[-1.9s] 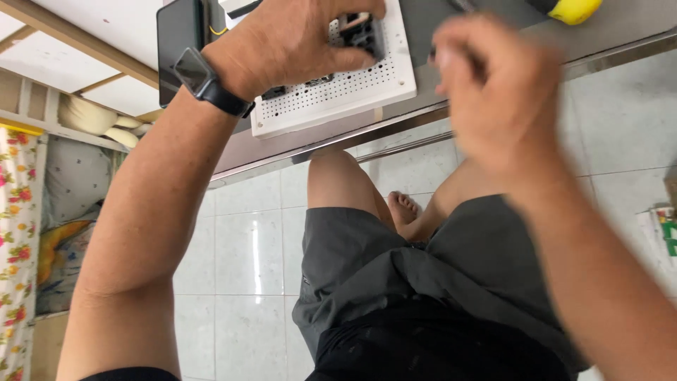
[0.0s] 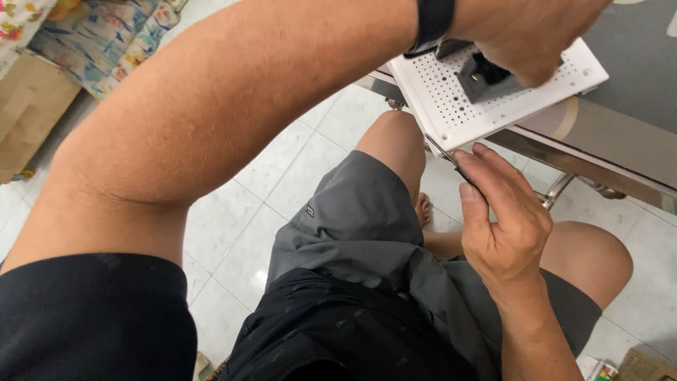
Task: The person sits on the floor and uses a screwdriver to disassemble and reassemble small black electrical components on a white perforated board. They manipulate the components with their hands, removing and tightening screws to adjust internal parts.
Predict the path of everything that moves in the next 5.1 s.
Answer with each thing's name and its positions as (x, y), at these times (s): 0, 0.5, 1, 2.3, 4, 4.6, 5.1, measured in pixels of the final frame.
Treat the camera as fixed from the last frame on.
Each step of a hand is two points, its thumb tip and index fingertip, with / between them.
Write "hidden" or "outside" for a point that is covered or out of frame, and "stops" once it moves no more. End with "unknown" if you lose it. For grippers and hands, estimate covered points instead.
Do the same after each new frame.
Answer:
white perforated mounting board: hidden hidden (481, 45) (474, 44) (454, 41) (449, 44) (489, 19)
small black screwdriver: (460, 171) (470, 183) (496, 163) (478, 153) (576, 100) (649, 57) (660, 24)
black circuit breaker with white label: hidden hidden (508, 70) (501, 72) (507, 67) (506, 78) (477, 56)
right hand: (470, 181)/(465, 158) (478, 193)/(472, 170) (487, 157)/(494, 156) (479, 147)/(473, 143) (560, 129)/(578, 94) (631, 75)/(627, 47) (669, 3)/outside

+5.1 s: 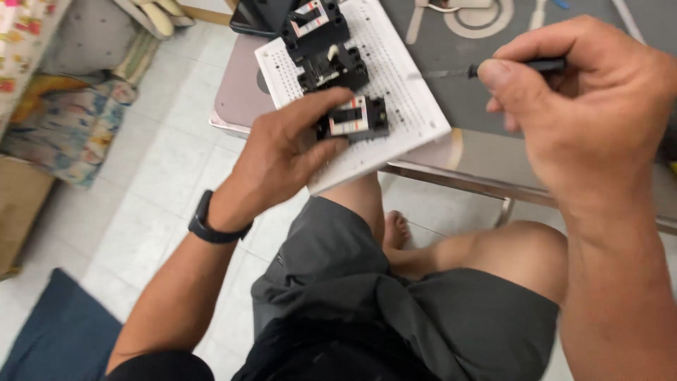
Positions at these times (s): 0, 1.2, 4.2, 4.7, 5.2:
white perforated mounting board: (351, 87) (355, 62) (294, 142) (296, 149) (279, 132)
small black screwdriver: (487, 71) (401, 95) hidden hidden (375, 83)
left hand: (341, 141)/(345, 92) (339, 147)/(338, 102) (346, 130)/(347, 94) (345, 139)/(350, 104) (361, 149)/(331, 95)
right hand: (487, 53)/(501, 57) (407, 67)/(403, 74) unknown

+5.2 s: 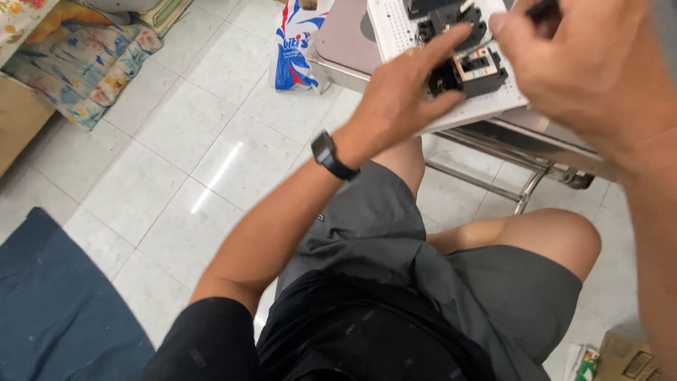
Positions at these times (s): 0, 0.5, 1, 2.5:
white perforated mounting board: (442, 37) (427, 33) stops
small black screwdriver: (531, 14) (506, 37) (489, 42) (469, 57)
black circuit breaker with white label: (471, 71) (469, 73) (465, 74) (453, 84)
left hand: (459, 96)/(464, 29) (466, 99)/(451, 29) (467, 107)/(437, 28) (452, 97)/(442, 84)
right hand: (508, 18)/(529, 24) (488, 38)/outside (479, 42)/(458, 4) (454, 60)/(490, 60)

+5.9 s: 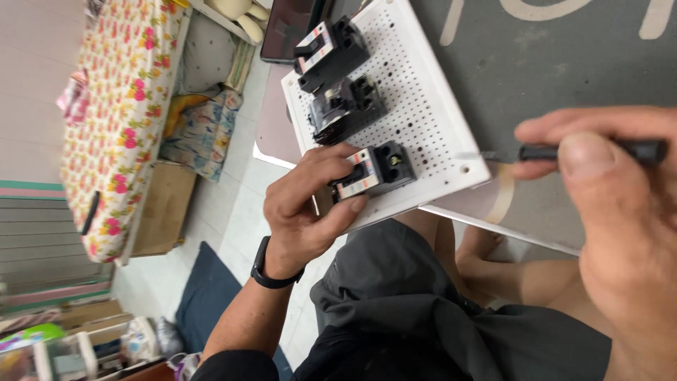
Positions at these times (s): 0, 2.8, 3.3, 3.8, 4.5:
white perforated mounting board: (381, 114) (337, 150) (310, 148) (332, 132) (388, 130)
small black screwdriver: (561, 153) (381, 147) (328, 174) outside (501, 72)
black circuit breaker with white label: (368, 174) (350, 181) (334, 193) (361, 177) (452, 147)
left hand: (362, 197)/(351, 168) (352, 200)/(332, 161) (335, 213)/(319, 181) (367, 201)/(341, 150) (437, 146)/(464, 63)
right hand: (580, 137)/(560, 139) (454, 98)/(466, 104) (389, 99)/(439, 129) outside outside

